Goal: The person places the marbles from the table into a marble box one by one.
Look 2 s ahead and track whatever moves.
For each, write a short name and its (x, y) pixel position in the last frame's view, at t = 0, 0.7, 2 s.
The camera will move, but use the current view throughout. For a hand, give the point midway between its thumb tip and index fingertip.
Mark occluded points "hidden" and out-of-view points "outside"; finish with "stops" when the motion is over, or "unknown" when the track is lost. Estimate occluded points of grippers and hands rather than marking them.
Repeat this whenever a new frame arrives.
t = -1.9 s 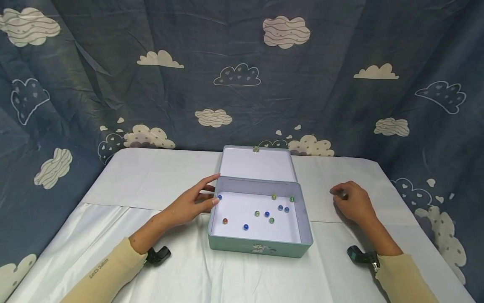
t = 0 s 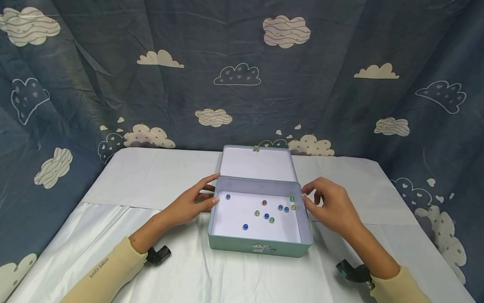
clear glass marble: (303, 194) (281, 207) hidden
right hand: (309, 195) (290, 209) (307, 195)

